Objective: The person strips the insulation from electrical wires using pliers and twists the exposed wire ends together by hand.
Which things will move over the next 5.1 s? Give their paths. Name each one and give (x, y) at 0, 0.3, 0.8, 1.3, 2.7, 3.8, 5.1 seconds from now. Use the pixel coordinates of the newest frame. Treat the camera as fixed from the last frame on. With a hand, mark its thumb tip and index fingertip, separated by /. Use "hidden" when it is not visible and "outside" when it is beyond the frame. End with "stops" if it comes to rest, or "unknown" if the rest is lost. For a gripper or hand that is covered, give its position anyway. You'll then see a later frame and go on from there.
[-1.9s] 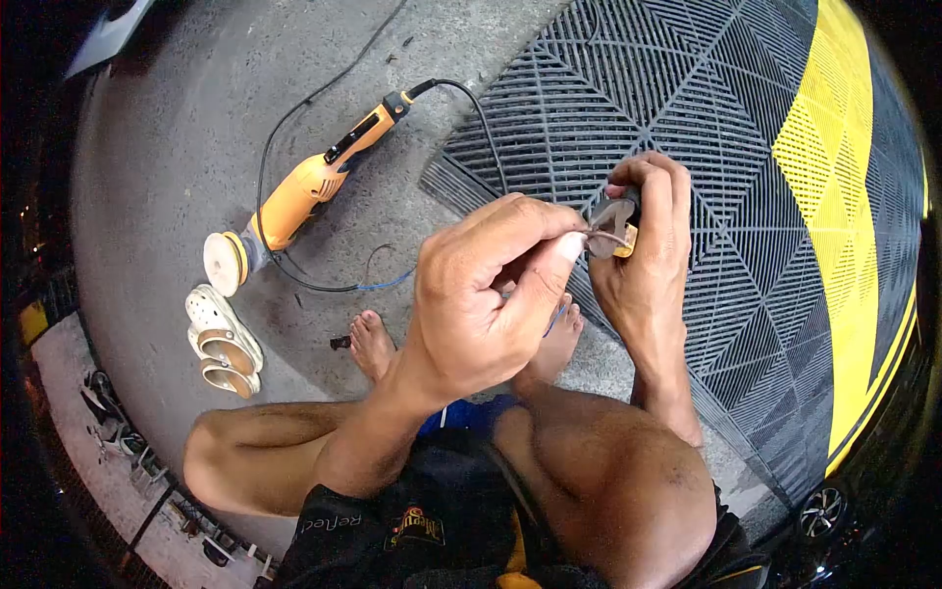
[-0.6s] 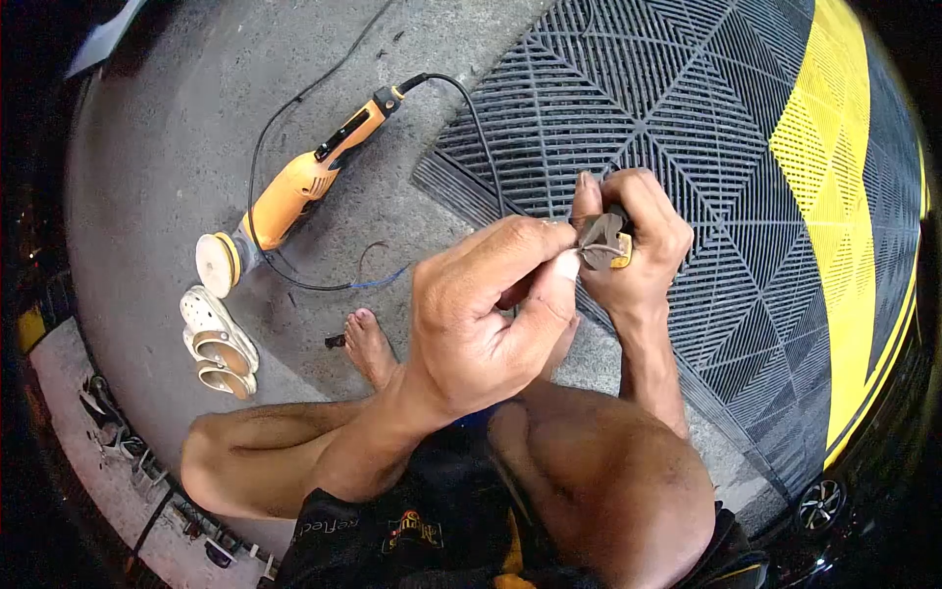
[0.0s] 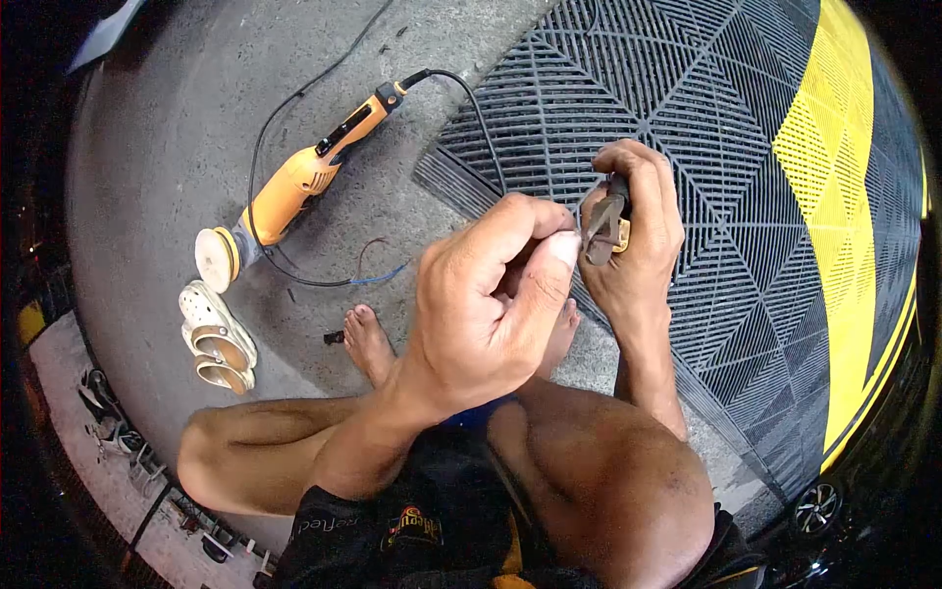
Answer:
yellow and black cutting pliers: (608, 227) (609, 234) (601, 234) (601, 233) (613, 251) (613, 250) (594, 242)
black power cord with brown and blue wires: (578, 236) (582, 243) (580, 239) (569, 239) (583, 268) (583, 255) (581, 248)
left hand: (562, 234)/(561, 229) (569, 248)/(569, 248) (569, 250)/(578, 238) (548, 243)/(554, 235) (563, 271)/(567, 256) (571, 261)/(574, 256) (590, 259)/(560, 292)
right hand: (585, 210)/(604, 162) (584, 211)/(600, 172) (568, 221)/(588, 199) (587, 226)/(601, 170) (585, 233)/(606, 199) (597, 240)/(612, 215) (582, 258)/(586, 256)

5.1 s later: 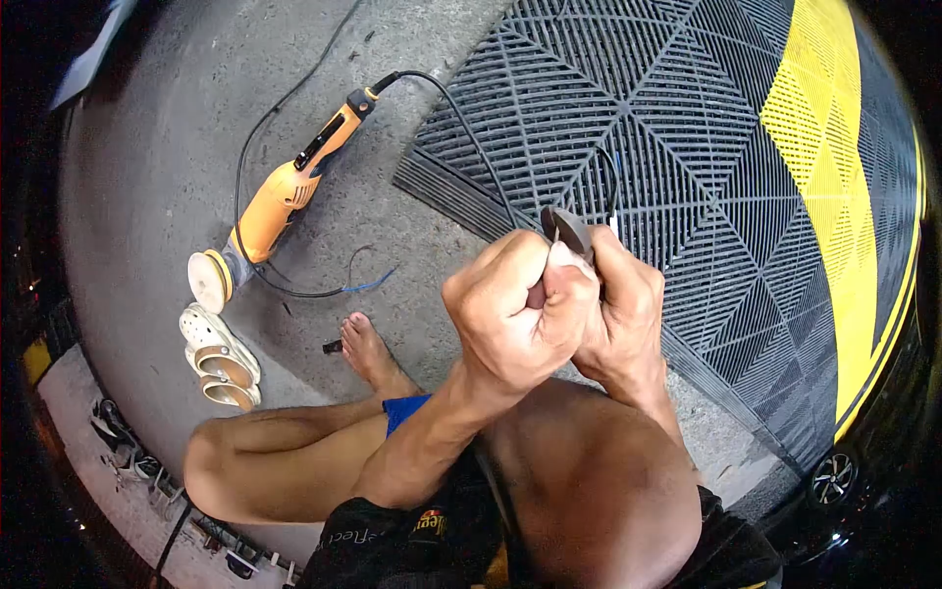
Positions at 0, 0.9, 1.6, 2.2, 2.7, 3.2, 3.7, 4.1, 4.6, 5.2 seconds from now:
yellow and black cutting pliers: (571, 236) (589, 178) (574, 167) (562, 199) (552, 199) (559, 205) (566, 210) (562, 209) (569, 220) (545, 211)
black power cord with brown and blue wires: (555, 244) (541, 225) (462, 237) (496, 278) (485, 293) (502, 311) (514, 317) (508, 320) (515, 329) (493, 325)
left hand: (565, 255)/(536, 292) (555, 240)/(538, 274) (488, 125)/(446, 169) (512, 202)/(468, 217) (495, 207)/(475, 207) (502, 219)/(483, 224) (524, 219)/(515, 208) (524, 224)/(514, 220) (520, 233)/(509, 242) (505, 221)/(492, 235)
right hand: (560, 254)/(565, 250) (582, 195)/(594, 215) (552, 189)/(564, 187) (545, 221)/(547, 166) (536, 223)/(547, 174) (538, 216)/(555, 184) (546, 180)/(571, 192) (532, 175)/(555, 165) (540, 186)/(573, 208) (517, 194)/(529, 166)

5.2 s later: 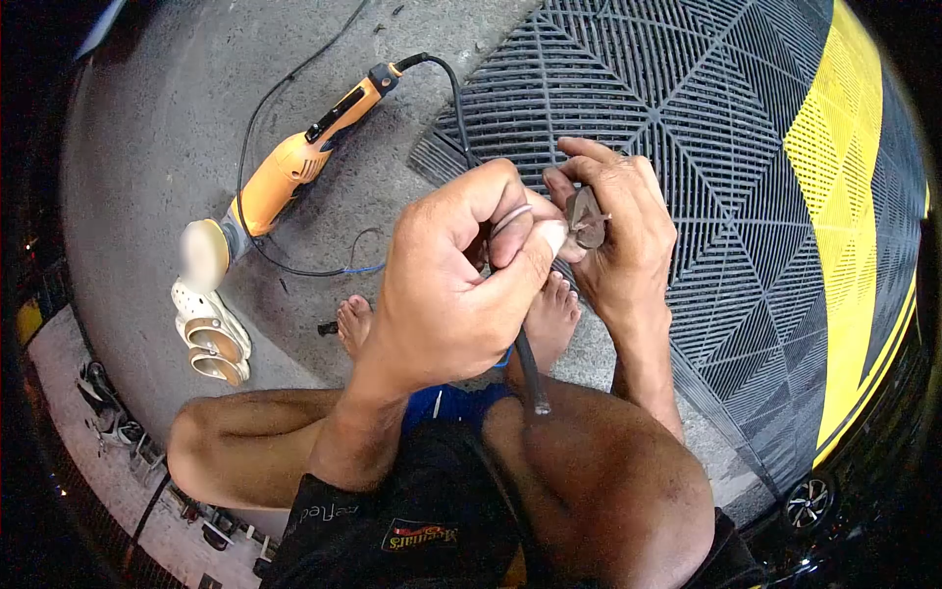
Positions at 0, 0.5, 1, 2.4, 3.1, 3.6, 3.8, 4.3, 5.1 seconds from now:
yellow and black cutting pliers: (586, 219) (585, 220) (599, 206) (600, 201) (705, 157) (716, 167) (716, 167) (716, 167) (716, 174)
black power cord with brown and blue wires: (523, 336) (516, 330) (524, 307) (578, 257) (446, 286) (470, 302) (469, 262) (482, 278) (543, 275)
left hand: (546, 225)/(532, 240) (547, 226)/(522, 250) (554, 218)/(535, 223) (574, 272)/(548, 329) (414, 314)/(424, 343) (470, 329)/(433, 346) (445, 308)/(449, 280) (433, 293)/(417, 184) (557, 210)/(573, 214)
right hand: (551, 195)/(569, 167) (552, 195)/(580, 199) (566, 213)/(584, 191) (580, 210)/(595, 245) (698, 171)/(720, 153) (535, 257)/(521, 209) (544, 245)/(536, 216) (561, 233)/(559, 207) (711, 190)/(719, 186)

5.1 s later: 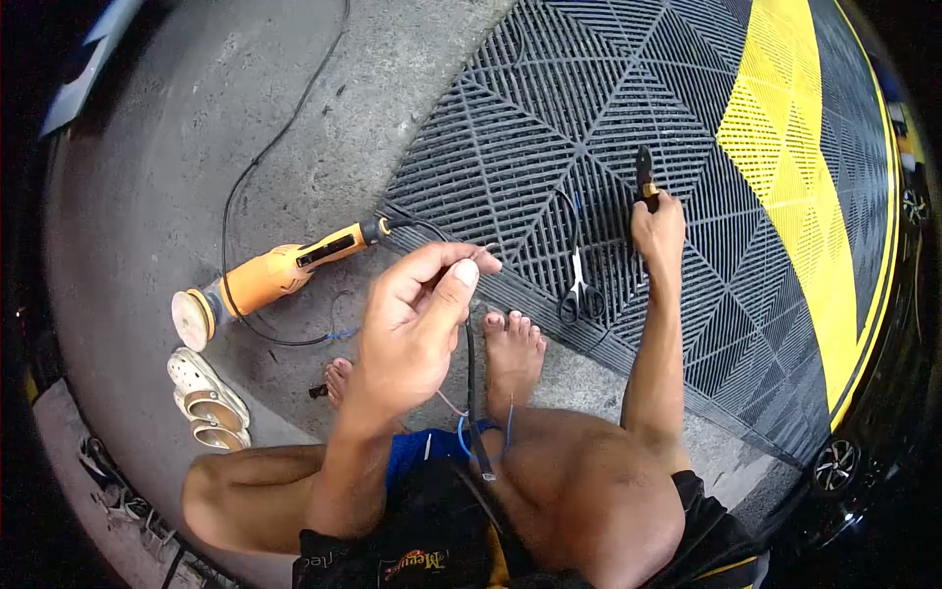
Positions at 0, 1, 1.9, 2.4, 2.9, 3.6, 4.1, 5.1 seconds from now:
yellow and black cutting pliers: (648, 188) (513, 296) (525, 275) (527, 266) (518, 268) (518, 263) (534, 250) (506, 288)
black power cord with brown and blue wires: (469, 317) (432, 359) (440, 364) (446, 397) (449, 397) (454, 396) (463, 269) (413, 319)
left hand: (469, 264)/(489, 263) (484, 273)/(478, 217) (438, 268)/(450, 226) (444, 286)/(440, 218) (434, 274)/(438, 217) (440, 275)/(437, 215) (455, 278)/(480, 273) (384, 312)/(447, 338)
right hand: (644, 204)/(653, 198) (500, 333)/(461, 277) (520, 280)/(512, 232) (531, 266)/(531, 227) (523, 287)/(526, 246) (522, 271)/(539, 248) (531, 239)/(542, 229) (516, 286)/(487, 225)

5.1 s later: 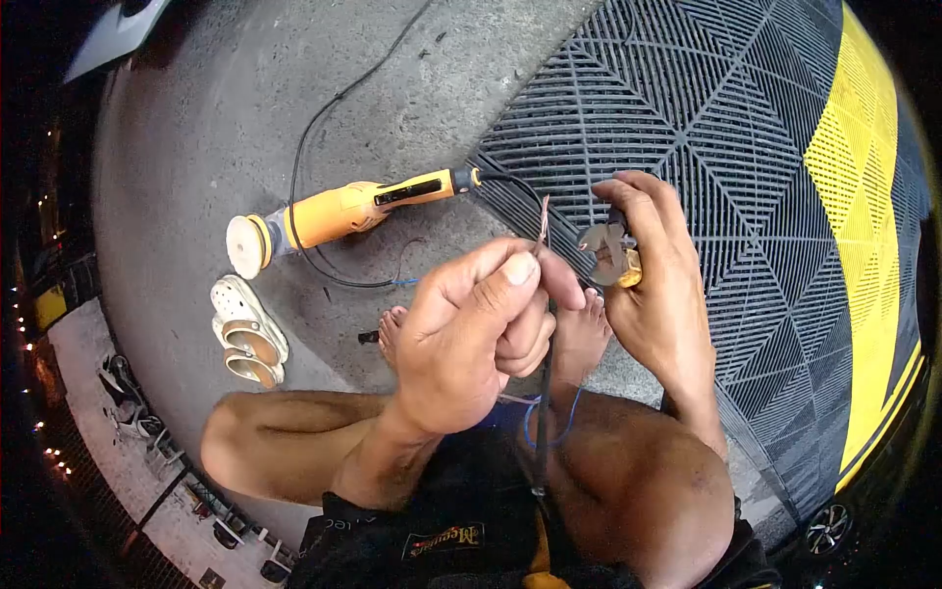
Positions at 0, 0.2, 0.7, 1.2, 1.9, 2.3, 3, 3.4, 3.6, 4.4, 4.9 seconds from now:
yellow and black cutting pliers: (618, 256) (624, 255) (620, 259) (654, 183) (659, 131) stops
black power cord with brown and blue wires: (545, 265) (544, 269) (549, 266) (560, 265) (571, 280) (559, 300) (554, 309) (560, 331) (552, 321) (562, 336) (556, 329)
left hand: (513, 250)/(576, 293) (512, 253)/(575, 303) (530, 257)/(581, 310) (547, 263)/(581, 312) (533, 265)/(557, 338) (531, 241)/(527, 184) (524, 271)/(521, 270) (538, 303)/(516, 285) (530, 289)/(515, 272) (546, 296)/(526, 289) (546, 310)/(520, 298)
right hand: (624, 258)/(609, 188) (633, 254)/(621, 178) (614, 260)/(591, 204) (664, 194)/(679, 160) (590, 273)/(570, 262) (580, 265)/(581, 261) (561, 284)/(559, 275) (554, 276)/(542, 300) (550, 289)/(540, 293) (556, 301)/(563, 306) (544, 276)/(546, 316)

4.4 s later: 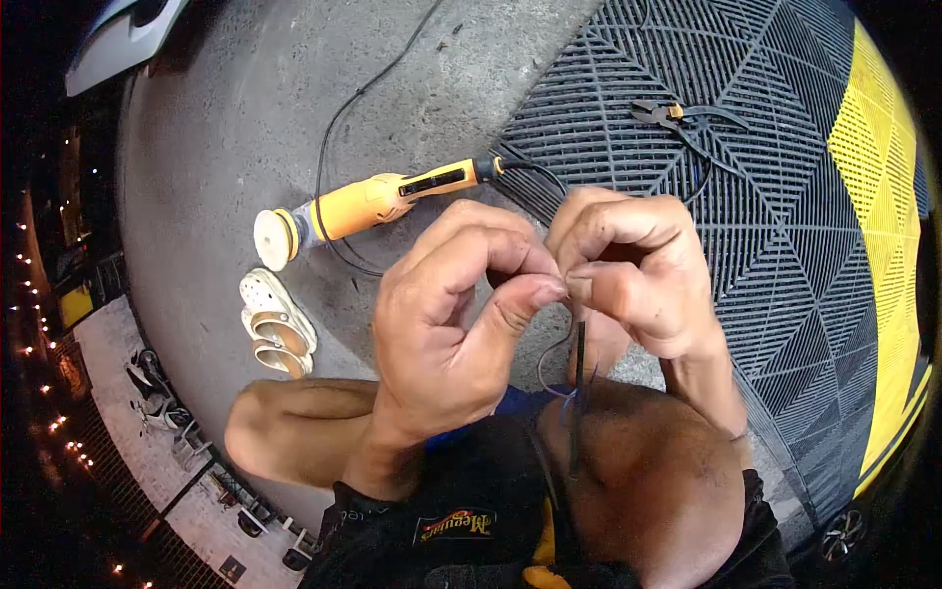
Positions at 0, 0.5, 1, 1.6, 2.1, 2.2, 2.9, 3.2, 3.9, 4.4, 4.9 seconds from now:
black power cord with brown and blue wires: (574, 318) (568, 311) (569, 272) (563, 257) (572, 265) (570, 265) (555, 253) (562, 246) (550, 274) (548, 288) (492, 281)
left hand: (558, 277)/(537, 270) (557, 291)/(532, 280) (552, 269)/(539, 237) (543, 264)/(545, 239) (558, 257)/(564, 244) (552, 252)/(562, 241) (532, 238)/(551, 234) (544, 251)/(541, 234) (526, 261)/(524, 231) (530, 265)/(532, 259) (459, 238)/(463, 235)
right hand: (568, 283)/(575, 289) (556, 257)/(558, 298) (571, 251)/(566, 235) (570, 254)/(577, 246) (586, 233)/(575, 248) (587, 230)/(571, 243) (572, 241)/(564, 231) (579, 239)/(570, 238) (556, 261)/(567, 241) (560, 271)/(561, 265) (565, 218)/(584, 244)

